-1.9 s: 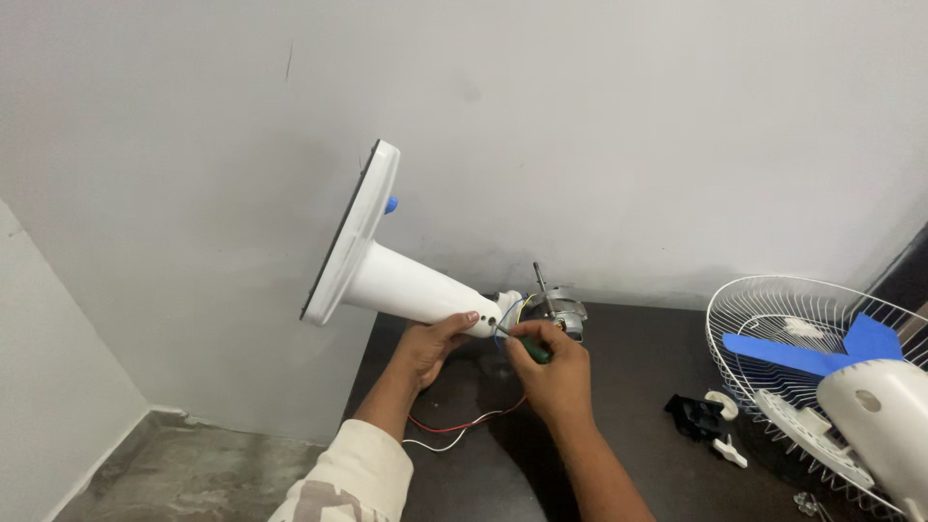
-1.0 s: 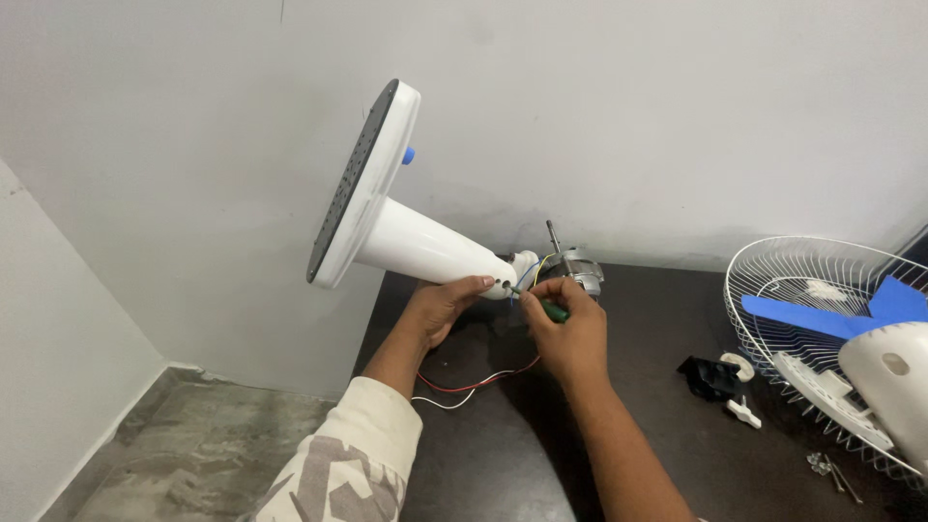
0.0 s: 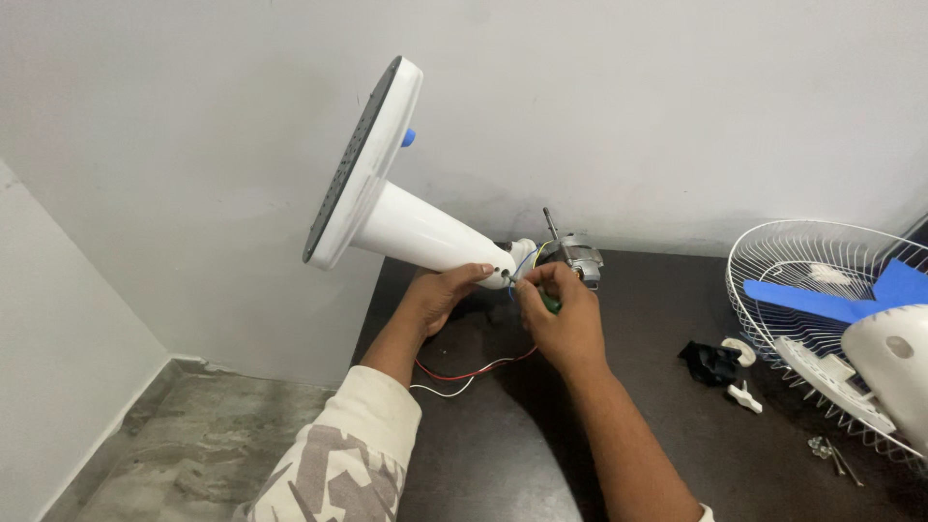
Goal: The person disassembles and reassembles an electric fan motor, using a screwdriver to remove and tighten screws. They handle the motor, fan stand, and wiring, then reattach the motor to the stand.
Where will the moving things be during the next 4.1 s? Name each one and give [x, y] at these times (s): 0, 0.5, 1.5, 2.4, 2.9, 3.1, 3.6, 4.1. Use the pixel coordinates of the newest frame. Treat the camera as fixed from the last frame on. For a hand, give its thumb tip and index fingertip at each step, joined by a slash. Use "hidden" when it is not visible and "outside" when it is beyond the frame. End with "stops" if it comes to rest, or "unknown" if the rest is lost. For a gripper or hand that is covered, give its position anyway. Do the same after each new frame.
white fan stand with grey base: [394, 218] [397, 213] [440, 200] [441, 202] [431, 195] [432, 198] [434, 197] [436, 192]
green screwdriver: [542, 296] [553, 287] [491, 332] stops
left hand: [488, 269]/[487, 251] [489, 266]/[486, 249] [507, 286]/[493, 270] [511, 286]/[498, 279] [508, 280]/[497, 277] [507, 285]/[498, 280] [510, 284]/[499, 275] [518, 286]/[507, 272]
right hand: [522, 284]/[527, 285] [534, 271]/[535, 276] [501, 314]/[516, 313] [487, 315]/[494, 307] [485, 309]/[494, 307] [486, 314]/[496, 313] [507, 306]/[517, 303] [799, 450]/[807, 442]

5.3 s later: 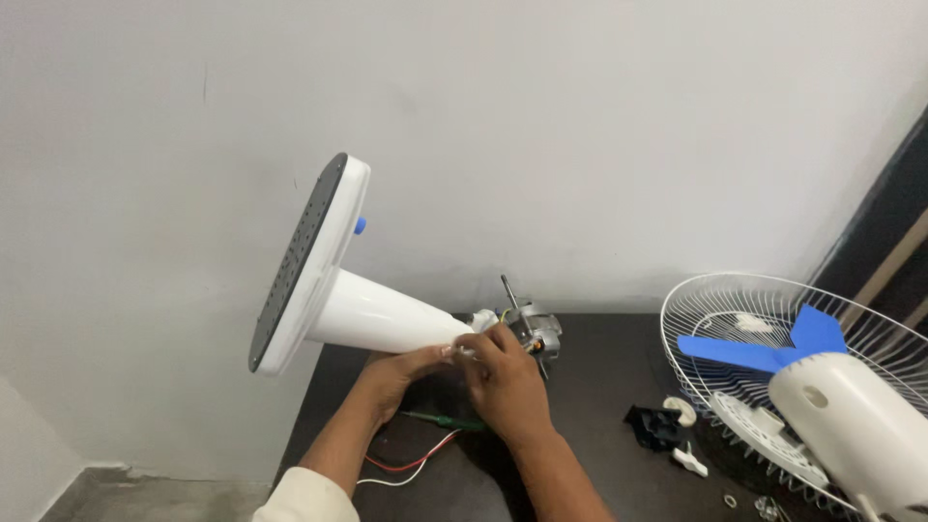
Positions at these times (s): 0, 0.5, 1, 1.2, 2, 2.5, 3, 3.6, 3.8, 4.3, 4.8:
white fan stand with grey base: [348, 303] [336, 314] [331, 327] [329, 320] [338, 310] [366, 321] [366, 318] [346, 324] [347, 322] [351, 319] [341, 324]
thick metal bolt: hidden hidden hidden hidden hidden hidden hidden [541, 358] [644, 432] [676, 467] [710, 504]
left hand: [445, 349]/[445, 329] [445, 349]/[444, 321] [449, 358]/[450, 330] [449, 361]/[447, 325] [450, 364]/[449, 325] [454, 371]/[455, 319] [456, 370]/[455, 316] [455, 377]/[455, 323] [458, 372]/[456, 318] [458, 371]/[456, 320] [447, 373]/[449, 321]
right hand: [463, 356]/[464, 338] [460, 355]/[478, 335] [459, 354]/[468, 330] [461, 358]/[473, 337] [466, 355]/[478, 341] [473, 353]/[487, 346] [474, 360]/[484, 340] [542, 366]/[556, 367] [637, 449]/[652, 447] [707, 490]/[716, 482] [503, 323]/[550, 287]

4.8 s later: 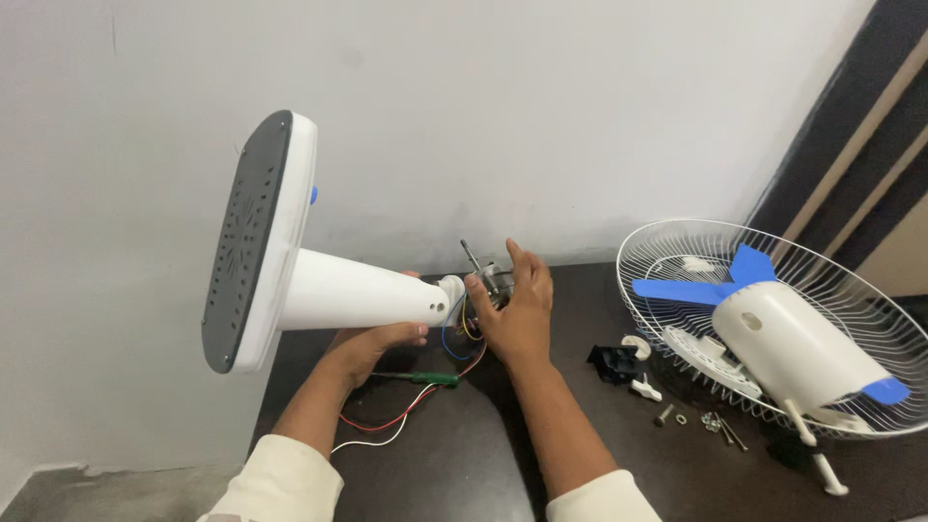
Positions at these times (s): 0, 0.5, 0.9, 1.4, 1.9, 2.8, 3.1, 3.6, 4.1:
white fan stand with grey base: [307, 286] [310, 281] [306, 284] [222, 290] [249, 250] [342, 187] [392, 201] [417, 235] [427, 241]
fan motor with white bracket and wires: [492, 290] [492, 290] [493, 288] [506, 283] [524, 278] [561, 285] [562, 289] [547, 294] [529, 296]
left hand: [420, 324]/[417, 277] [421, 329]/[418, 278] [419, 334]/[415, 282] [372, 295]/[378, 279] [381, 310]/[386, 295] [364, 311]/[353, 295] [356, 307]/[336, 286] [351, 313]/[338, 284] [357, 317]/[344, 286]
right hand: [471, 273]/[514, 235] [475, 298]/[511, 255] [475, 300]/[518, 262] [491, 285]/[529, 265] [545, 268]/[539, 266] [603, 287]/[564, 270] [598, 288]/[555, 263] [585, 283]/[535, 266] [572, 282]/[512, 264]

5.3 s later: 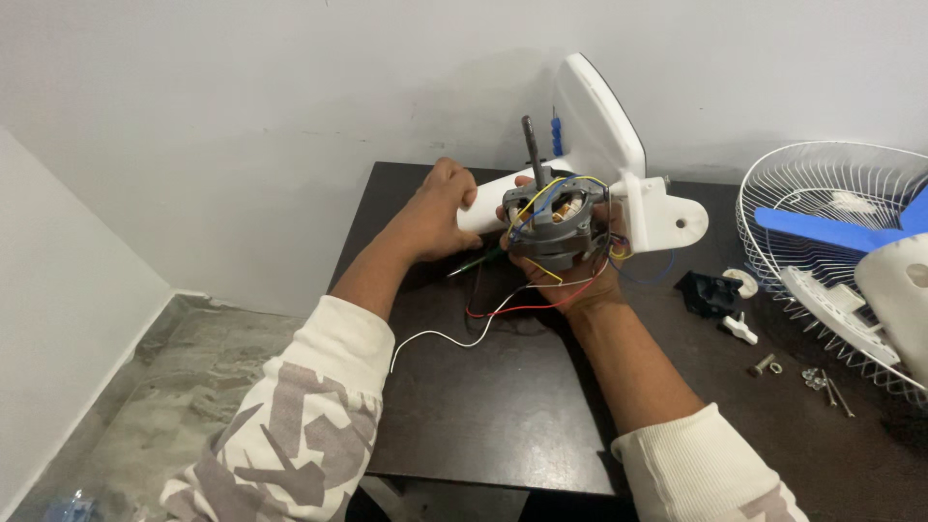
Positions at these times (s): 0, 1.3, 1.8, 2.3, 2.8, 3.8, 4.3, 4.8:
white fan stand with grey base: [563, 168] [527, 380] stops
fan motor with white bracket and wires: [555, 225] [568, 494] outside outside outside outside outside outside
green screwdriver: [478, 261] [371, 435] outside outside outside outside outside outside
left hand: [474, 244]/[462, 199] [378, 468]/[410, 443] outside outside outside outside outside outside
right hand: [605, 196]/[523, 180] [653, 495]/[559, 448] outside outside outside outside outside outside

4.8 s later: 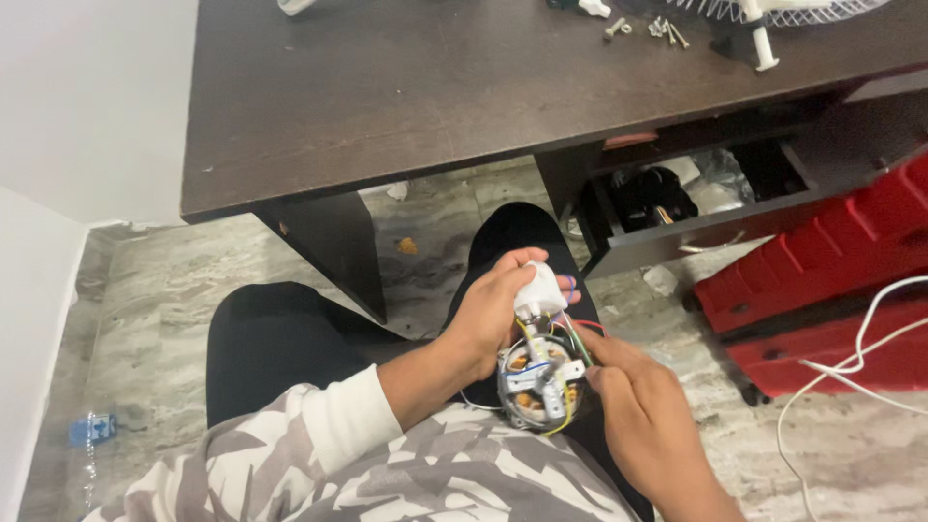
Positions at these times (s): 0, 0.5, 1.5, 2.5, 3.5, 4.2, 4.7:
fan motor with white bracket and wires: [542, 381] [562, 384] [535, 390] [533, 383] [541, 386] [542, 391] [544, 393]
green screwdriver: [580, 345] [607, 361] [553, 367] [547, 370] [556, 378] [545, 383] [554, 383]
left hand: [529, 267]/[548, 255] [538, 265]/[545, 255] [482, 341]/[508, 321] [462, 395]/[479, 349] [476, 413]/[489, 358] stops
right hand: [598, 362]/[572, 327] [607, 356]/[597, 341] [569, 385]/[564, 361] [563, 389]/[569, 361] [577, 365]/[586, 398] [569, 401]/[571, 386] [576, 383]/[576, 373]

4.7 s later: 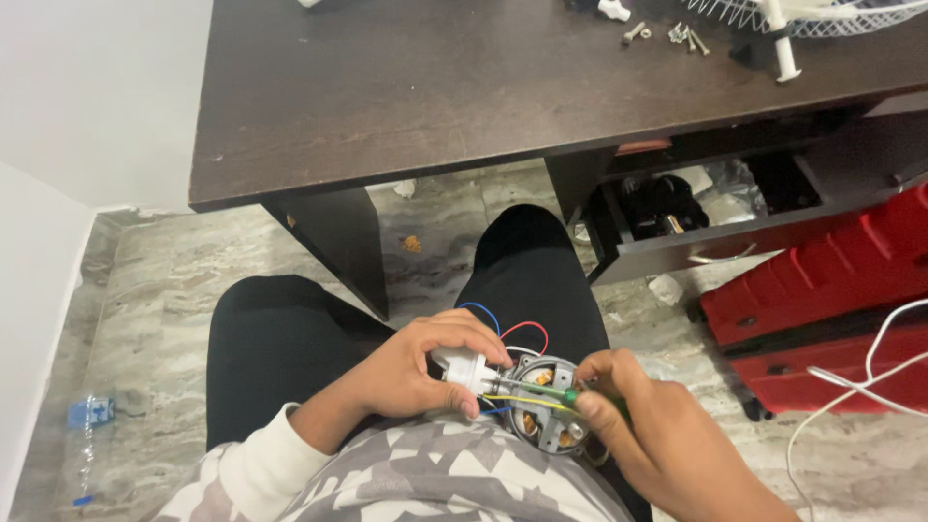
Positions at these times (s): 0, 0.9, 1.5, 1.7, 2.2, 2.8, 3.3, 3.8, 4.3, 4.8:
right hand: [583, 395]/[582, 385] [571, 415]/[581, 391] [588, 386]/[596, 394] [579, 382]/[586, 399] [579, 410]/[579, 386] [583, 386]/[599, 400] [578, 403]/[591, 393] [591, 392]/[595, 382] [591, 375]/[619, 406] [593, 393]/[611, 402]

